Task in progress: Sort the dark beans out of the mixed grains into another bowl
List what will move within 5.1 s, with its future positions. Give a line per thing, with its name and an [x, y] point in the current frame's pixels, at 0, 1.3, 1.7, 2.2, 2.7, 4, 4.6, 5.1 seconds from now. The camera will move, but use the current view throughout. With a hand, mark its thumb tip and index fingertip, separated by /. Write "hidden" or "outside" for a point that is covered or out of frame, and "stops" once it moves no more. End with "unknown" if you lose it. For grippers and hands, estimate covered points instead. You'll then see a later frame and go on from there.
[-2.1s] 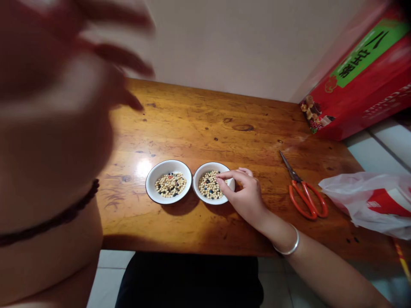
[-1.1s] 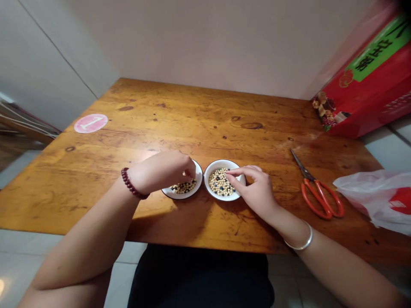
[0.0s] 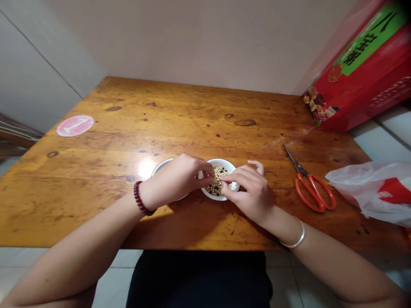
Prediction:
pinch of mixed beans: [214, 180] hidden [219, 168] [220, 173] hidden hidden hidden hidden
pinch of mixed beans: hidden hidden hidden hidden hidden hidden [185, 175] [223, 171]
left hand: [213, 180]/[211, 182] [207, 178]/[207, 178] [212, 176]/[210, 174] [216, 175]/[215, 171] [214, 171]/[214, 169] [189, 172]/[181, 180] [176, 173]/[169, 182] [223, 174]/[217, 171]
right hand: [225, 179]/[222, 183] [222, 178]/[221, 182] [222, 176]/[221, 176] [222, 176]/[222, 173] [220, 176]/[224, 172] [228, 170]/[228, 170] [228, 170]/[227, 173] [228, 172]/[228, 175]

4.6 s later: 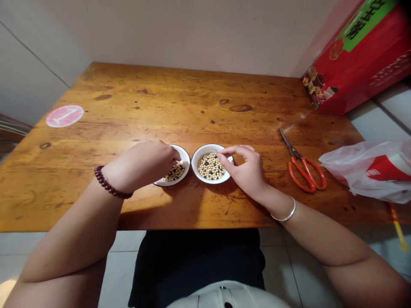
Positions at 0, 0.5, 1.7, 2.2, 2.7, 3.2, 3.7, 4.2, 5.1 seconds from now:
pinch of mixed beans: [178, 162] [215, 155] [220, 155] [219, 156] [215, 150] hidden hidden hidden hidden
left hand: [169, 159]/[162, 169] [213, 157]/[209, 155] [220, 157]/[218, 147] [219, 158]/[218, 147] [215, 151]/[217, 146] [209, 154]/[208, 153] [184, 150]/[183, 149] [172, 164]/[165, 169] [204, 161]/[202, 161]
right hand: [219, 155]/[219, 157] [219, 156]/[219, 159] [223, 157]/[224, 162] [221, 158]/[223, 163] [216, 156]/[215, 155] [212, 163]/[211, 152] [215, 157]/[213, 158] [216, 157]/[213, 155] [218, 158]/[218, 164]

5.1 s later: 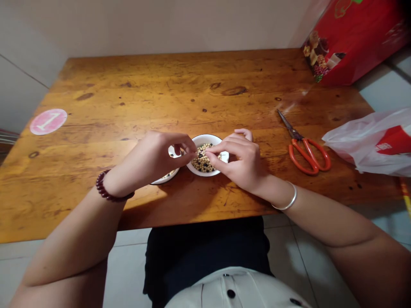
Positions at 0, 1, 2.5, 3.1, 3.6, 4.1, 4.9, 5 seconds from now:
pinch of mixed beans: [196, 152] [200, 150] [200, 150] [205, 147] [206, 146] [207, 146] [203, 144] [203, 145]
left hand: [193, 155]/[192, 155] [197, 153]/[197, 152] [195, 152]/[196, 154] [202, 150]/[200, 151] [205, 150]/[203, 147] [204, 150]/[204, 148] [201, 147]/[202, 145] [201, 147]/[201, 147]
right hand: [207, 151]/[209, 157] [215, 148]/[215, 156] [205, 154]/[202, 147] [207, 149]/[205, 148] [213, 147]/[211, 151] [212, 148]/[212, 153] [209, 148]/[207, 148] [208, 148]/[206, 148]

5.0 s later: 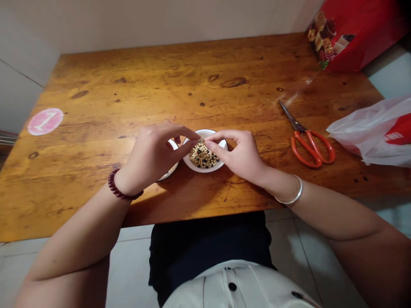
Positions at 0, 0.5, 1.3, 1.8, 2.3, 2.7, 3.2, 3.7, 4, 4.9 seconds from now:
left hand: [198, 143]/[198, 143] [197, 146]/[198, 147] [193, 150]/[190, 151] [199, 145]/[198, 146] [204, 147]/[192, 138] [203, 147]/[192, 138] [203, 146]/[193, 137] [198, 143]/[196, 136] [196, 142]/[195, 140] [160, 161]/[161, 167]
right hand: [205, 143]/[203, 144] [203, 146]/[201, 147] [214, 135]/[207, 133] [205, 144]/[203, 144] [207, 142]/[206, 145] [208, 141]/[206, 144] [206, 144]/[206, 142] [203, 146]/[205, 137] [208, 142]/[201, 136] [206, 145]/[208, 145]

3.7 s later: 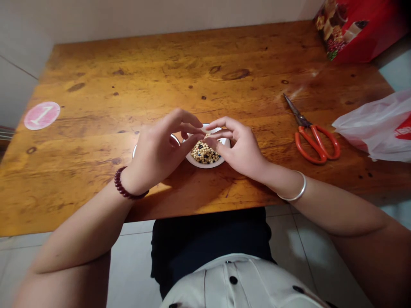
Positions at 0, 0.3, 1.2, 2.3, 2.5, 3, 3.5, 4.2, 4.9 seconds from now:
pinch of mixed beans: hidden hidden hidden hidden [183, 145] [204, 139] stops
left hand: [199, 137]/[197, 130] [197, 137]/[196, 134] [160, 157]/[160, 162] [161, 152]/[160, 159] [177, 144]/[183, 149] [208, 144]/[206, 139] [205, 141]/[206, 138] [199, 143]/[207, 139] [209, 140]/[208, 135]
right hand: [204, 141]/[206, 132] [209, 136]/[202, 130] [207, 140]/[209, 139] [205, 144]/[207, 146] [205, 144]/[207, 147] [214, 142]/[215, 148] [215, 141]/[218, 148] stops

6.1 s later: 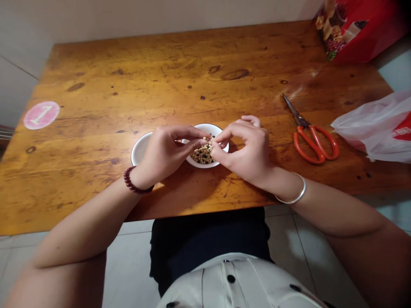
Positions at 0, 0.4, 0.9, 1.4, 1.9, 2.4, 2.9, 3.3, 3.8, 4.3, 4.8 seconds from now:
pinch of mixed beans: [206, 139] [203, 135] [200, 132] [196, 132] [197, 134] hidden hidden hidden [202, 138] stops
left hand: [209, 142]/[209, 137] [205, 137]/[205, 132] [199, 134]/[199, 131] [194, 134]/[197, 130] [193, 134]/[197, 131] [196, 136]/[199, 135] [196, 139]/[201, 140] [197, 142]/[202, 141] [199, 140]/[202, 131] [196, 138]/[197, 136] [196, 140]/[197, 137]
right hand: [214, 142]/[219, 149] [206, 139]/[207, 139] [203, 136]/[200, 128] [204, 134]/[203, 134] [202, 142]/[201, 140] [201, 147]/[210, 128] [198, 150]/[216, 133] [200, 150]/[218, 133] [199, 149]/[212, 132] [202, 142]/[201, 138] [206, 139]/[204, 138]

